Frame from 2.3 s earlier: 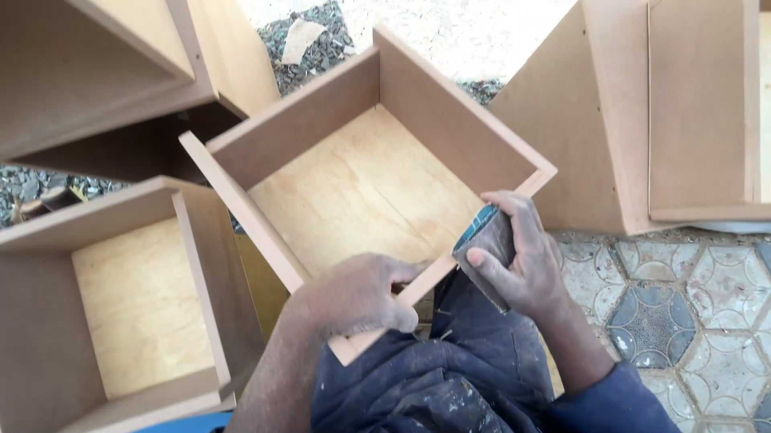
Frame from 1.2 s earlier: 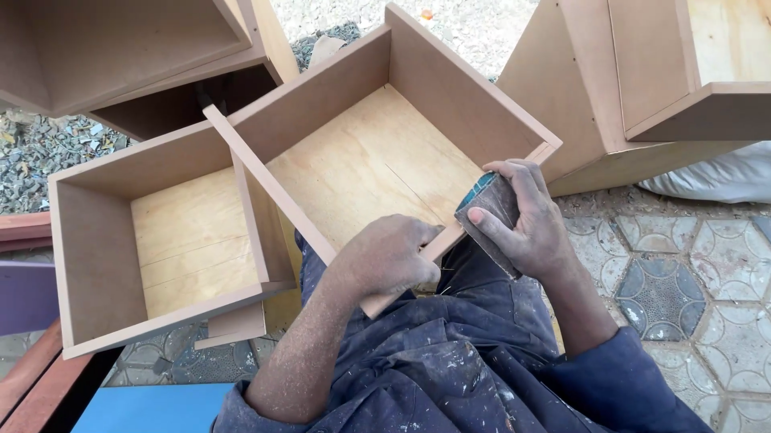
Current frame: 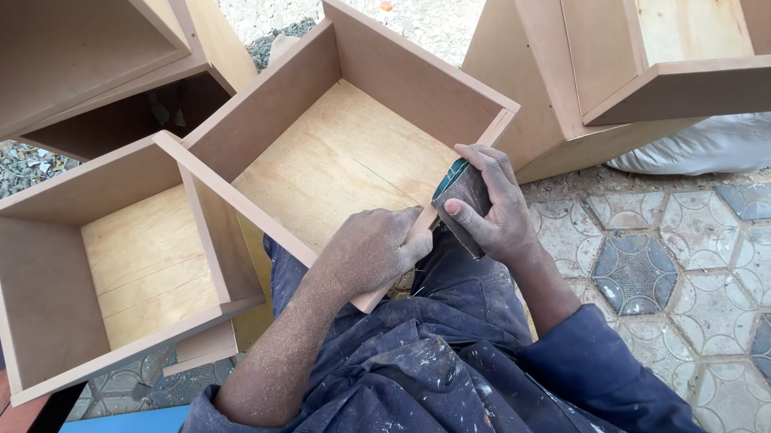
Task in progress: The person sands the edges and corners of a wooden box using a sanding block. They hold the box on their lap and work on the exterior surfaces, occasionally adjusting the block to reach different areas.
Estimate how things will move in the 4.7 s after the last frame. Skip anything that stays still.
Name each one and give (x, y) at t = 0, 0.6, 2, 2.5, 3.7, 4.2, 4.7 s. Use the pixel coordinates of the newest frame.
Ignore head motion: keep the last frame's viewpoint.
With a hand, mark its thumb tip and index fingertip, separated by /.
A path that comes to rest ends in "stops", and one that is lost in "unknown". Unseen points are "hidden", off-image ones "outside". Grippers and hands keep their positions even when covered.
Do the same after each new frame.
open wooden drawer box: (337, 156) (317, 143) (303, 143) (295, 143) (339, 129) stops
folded gray sandpaper with teal backing: (461, 202) (439, 198) (435, 191) (465, 125) (508, 154) (514, 155) (516, 156)
left hand: (427, 239)/(416, 216) (469, 88)/(457, 73) (456, 67)/(448, 94) (441, 62)/(448, 87) (498, 134)/(504, 123) (492, 129)/(503, 118) (490, 126)/(499, 115)
right hand: (443, 207)/(459, 148) (421, 200)/(436, 156) (423, 217)/(420, 169) (460, 153)/(464, 107) (530, 148)/(547, 127) (551, 164)/(557, 145) (550, 163)/(541, 166)

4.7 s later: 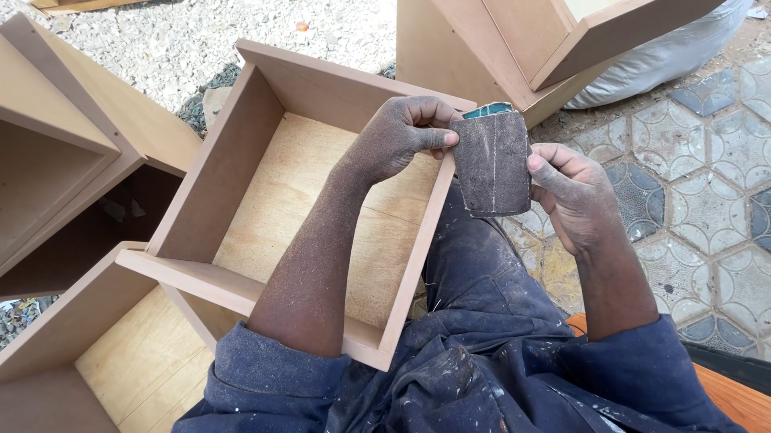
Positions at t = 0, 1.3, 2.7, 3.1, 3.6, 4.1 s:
open wooden drawer box: (304, 202) (304, 202) (304, 202) (304, 202) (304, 202) (291, 218)
folded gray sandpaper with teal backing: (493, 161) (526, 146) (505, 168) (493, 179) (485, 168) (518, 139)
left hand: (456, 140)/(461, 124) (441, 78)/(438, 83) (505, 150)/(497, 105) (525, 150)/(512, 133) (482, 128)/(490, 125) (450, 100)/(456, 66)
right hand: (529, 157)/(521, 162) (591, 146)/(563, 131) (565, 131)/(543, 145) (536, 140)/(513, 152) (505, 147)/(490, 141) (524, 128)/(524, 94)

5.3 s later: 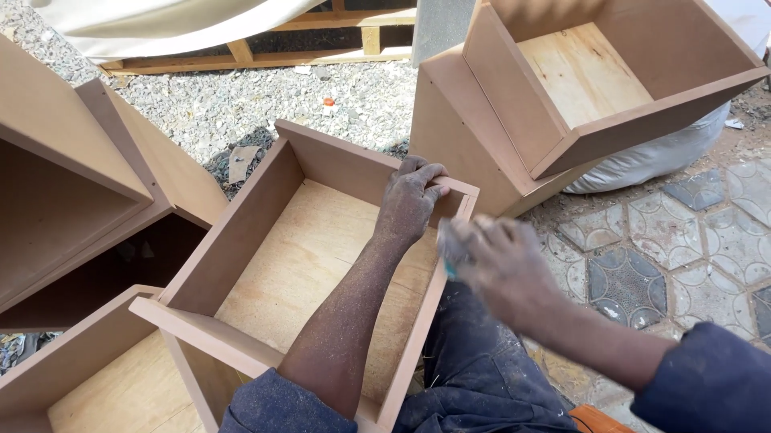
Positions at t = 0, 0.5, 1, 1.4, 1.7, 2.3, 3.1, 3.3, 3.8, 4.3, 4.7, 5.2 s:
open wooden drawer box: (313, 274) (312, 269) (312, 259) (311, 264) (312, 261) (302, 262) (299, 264) (300, 265) (298, 266) (300, 269) (295, 274) (302, 267)
folded gray sandpaper with teal backing: (455, 247) (440, 282) (451, 220) (438, 242) (495, 217) (472, 201) (440, 296) (453, 243) (439, 309) (481, 233) (488, 207) (482, 239)
left hand: (444, 190)/(446, 182) (443, 182)/(446, 172) (424, 165)/(441, 174) (429, 169)/(443, 175) (446, 192)/(436, 160) (451, 185)/(428, 167) (447, 184)/(429, 173) (446, 185)/(430, 173) (444, 184)/(426, 172) (450, 188)/(424, 167) (454, 185)/(422, 170) (457, 205)/(429, 167)
right hand: (464, 265)/(464, 260) (446, 297)/(443, 291) (459, 255)/(439, 243) (451, 250)/(423, 244) (495, 211)/(512, 177) (470, 174)/(486, 155) (438, 269)/(459, 229) (440, 220)/(475, 191) (404, 311)/(441, 248) (456, 218)/(468, 178) (463, 187)/(490, 164) (455, 216)/(469, 209)

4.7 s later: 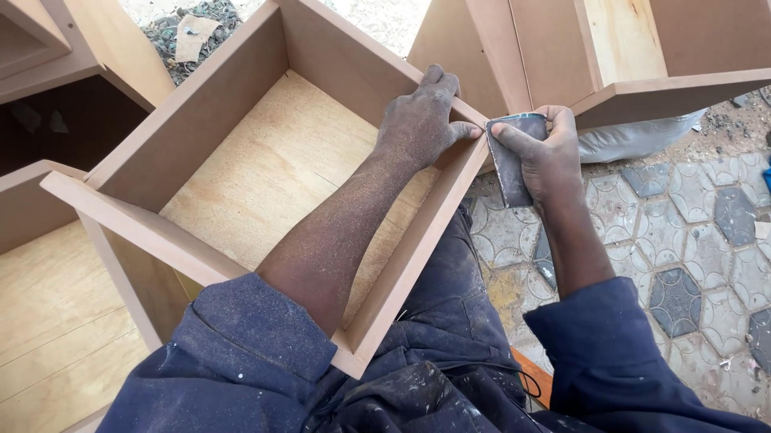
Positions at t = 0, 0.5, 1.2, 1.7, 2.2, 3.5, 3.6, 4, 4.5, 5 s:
folded gray sandpaper with teal backing: (517, 159) (499, 191) (506, 197) (518, 164) (506, 192) (512, 188) (521, 166) (524, 152) (496, 160) (504, 151)
left hand: (480, 128)/(451, 100) (479, 150)/(460, 99) (469, 154)/(459, 98) (471, 152)/(457, 95) (468, 150)/(454, 97) (468, 151)/(453, 96) stops
right hand: (501, 128)/(533, 113) (482, 158)/(492, 157) (479, 164)/(500, 166) (506, 125)/(525, 130) (480, 159)/(506, 158) (487, 156)/(518, 153) (500, 130)/(533, 132) (508, 115)/(538, 118) (514, 119)/(502, 124) (514, 110)/(530, 112)

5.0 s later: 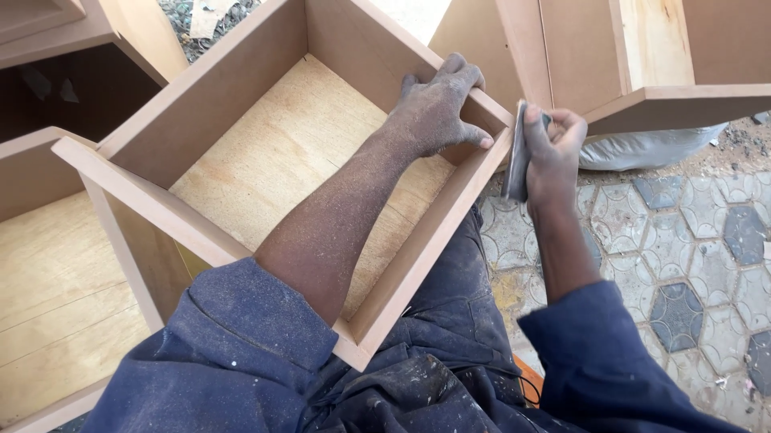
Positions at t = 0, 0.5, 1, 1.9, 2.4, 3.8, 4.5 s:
open wooden drawer box: (299, 166) (302, 160) (305, 151) (321, 156) (321, 158) (293, 158) (283, 165)
folded gray sandpaper with teal backing: (519, 152) (518, 150) (500, 188) (552, 209) (555, 214) (533, 152) (504, 179)
left hand: (487, 149)/(479, 88) (490, 147)/(481, 91) (492, 151)/(483, 92) (480, 129)/(484, 104) (478, 116)/(489, 90) (480, 112)/(473, 101) (484, 109)/(471, 93)
right hand: (534, 110)/(548, 114) (539, 113)/(559, 116) (513, 151)/(533, 156) (600, 186)/(552, 165) (589, 192)/(565, 177) (529, 162)/(513, 147) (495, 191)/(479, 188)

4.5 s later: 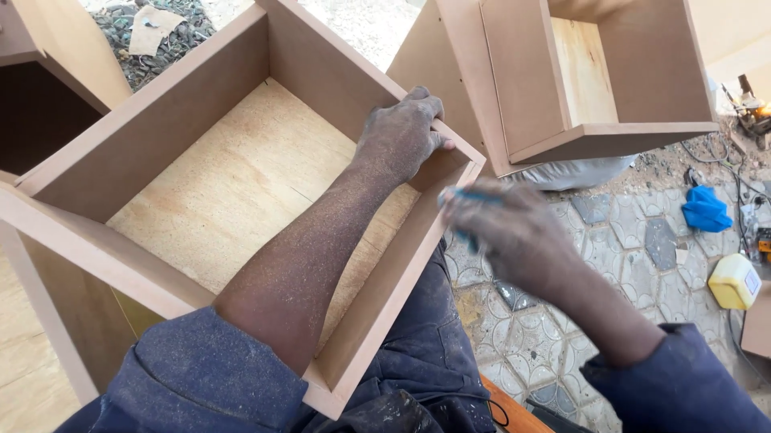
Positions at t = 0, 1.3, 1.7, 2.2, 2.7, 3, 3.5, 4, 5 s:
open wooden drawer box: (241, 192) (256, 188) (255, 183) (255, 184) (260, 184) (259, 187) (256, 182) (256, 180) (271, 180)
folded gray sandpaper with teal backing: (470, 213) (463, 192) (476, 189) (458, 233) (491, 188) (489, 184) (492, 186) (486, 185) (473, 225)
right hand: (462, 224)/(446, 222) (455, 190)/(456, 164) (477, 197)/(468, 172) (447, 240)/(443, 230) (490, 192)/(482, 175) (492, 192)/(480, 171) (487, 189)/(485, 168) (472, 185)/(477, 166) (461, 234)/(455, 217)

